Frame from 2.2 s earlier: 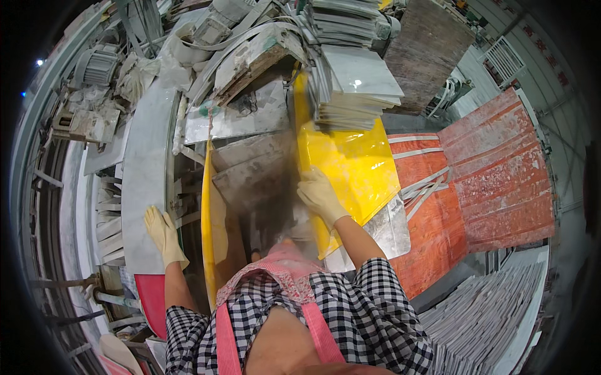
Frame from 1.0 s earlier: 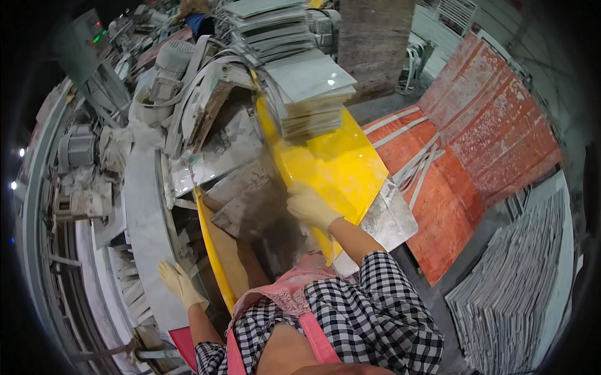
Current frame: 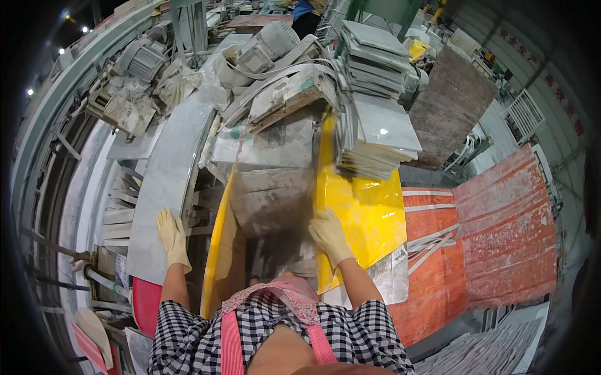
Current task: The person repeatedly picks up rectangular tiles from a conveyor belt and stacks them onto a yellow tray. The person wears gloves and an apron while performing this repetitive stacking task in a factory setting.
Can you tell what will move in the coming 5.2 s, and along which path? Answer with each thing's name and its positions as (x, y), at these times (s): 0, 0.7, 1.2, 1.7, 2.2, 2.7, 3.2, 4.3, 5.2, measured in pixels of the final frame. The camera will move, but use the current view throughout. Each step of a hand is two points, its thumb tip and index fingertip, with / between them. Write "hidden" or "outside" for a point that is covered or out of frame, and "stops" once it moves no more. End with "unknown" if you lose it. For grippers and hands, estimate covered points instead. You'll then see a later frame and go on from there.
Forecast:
grey marble tile: (150, 249) (150, 249) (150, 249) (150, 249) (150, 249) (150, 249) (150, 249) (150, 249) (146, 280)
left hand: (177, 219)/(166, 210) (180, 218)/(169, 209) (180, 218)/(169, 209) (180, 218)/(169, 209) (180, 218)/(168, 210) (179, 218)/(168, 210) (179, 218)/(168, 210) (171, 223)/(162, 211) (128, 270)/(124, 265)

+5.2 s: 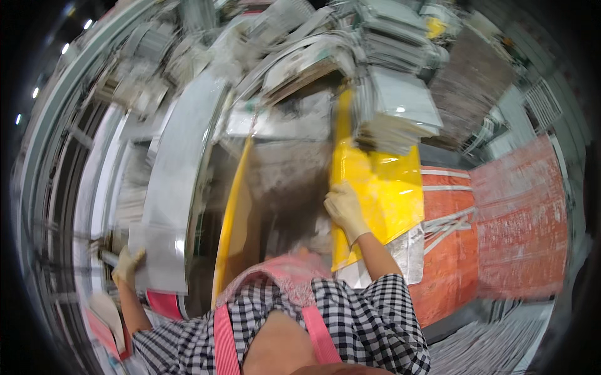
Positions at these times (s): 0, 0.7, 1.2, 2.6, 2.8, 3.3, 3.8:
grey marble tile: (160, 258) (184, 165) (393, 91) (407, 93) stops
grey marble tile: (169, 192) (169, 192) (169, 192) (174, 213) (174, 214) (161, 211) (164, 147)
left hand: (143, 249)/(139, 245) (134, 164)/(140, 161) (384, 74)/(383, 81) (164, 203)/(154, 201) (163, 206)/(153, 209) (144, 209)/(140, 210) (135, 144)/(139, 145)
right hand: (328, 203)/(330, 207) (338, 184)/(334, 178) (456, 113)/(453, 107) (419, 115)/(422, 103) (411, 113)/(415, 101) (416, 116)/(425, 121) (422, 119)/(426, 117)

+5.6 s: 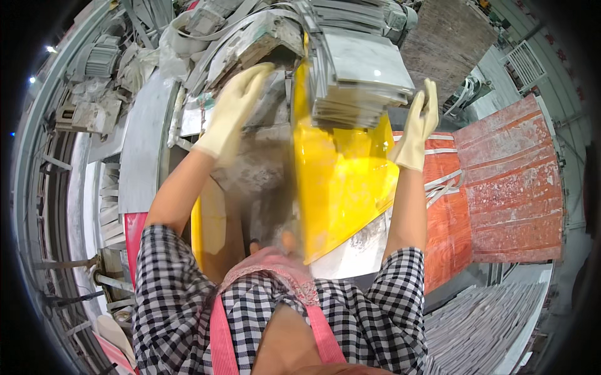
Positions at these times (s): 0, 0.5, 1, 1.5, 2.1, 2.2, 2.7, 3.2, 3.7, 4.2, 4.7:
left hand: (264, 75)/(270, 66) (159, 198)/(147, 189) stops
right hand: (421, 91)/(424, 81) (332, 181)/(332, 172) (329, 188)/(330, 173) stops

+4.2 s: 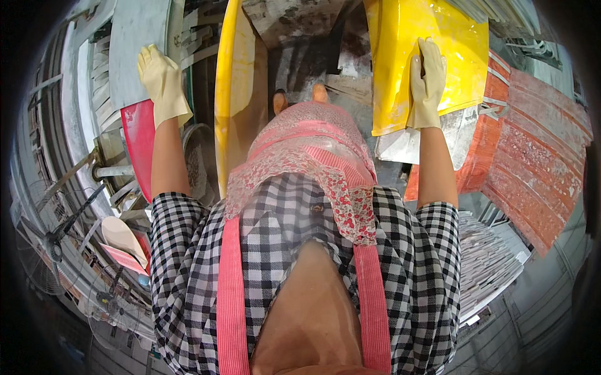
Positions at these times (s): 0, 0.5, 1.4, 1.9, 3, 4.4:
left hand: (160, 54)/(152, 45) (166, 51)/(153, 46) (170, 49)/(154, 45) (170, 49)/(154, 44) (152, 49)/(140, 46) (167, 74)/(154, 67)
right hand: (416, 58)/(420, 43) (417, 58)/(420, 43) (417, 58)/(421, 43) (417, 58)/(421, 43) (397, 51)/(404, 40) (411, 60)/(417, 44)

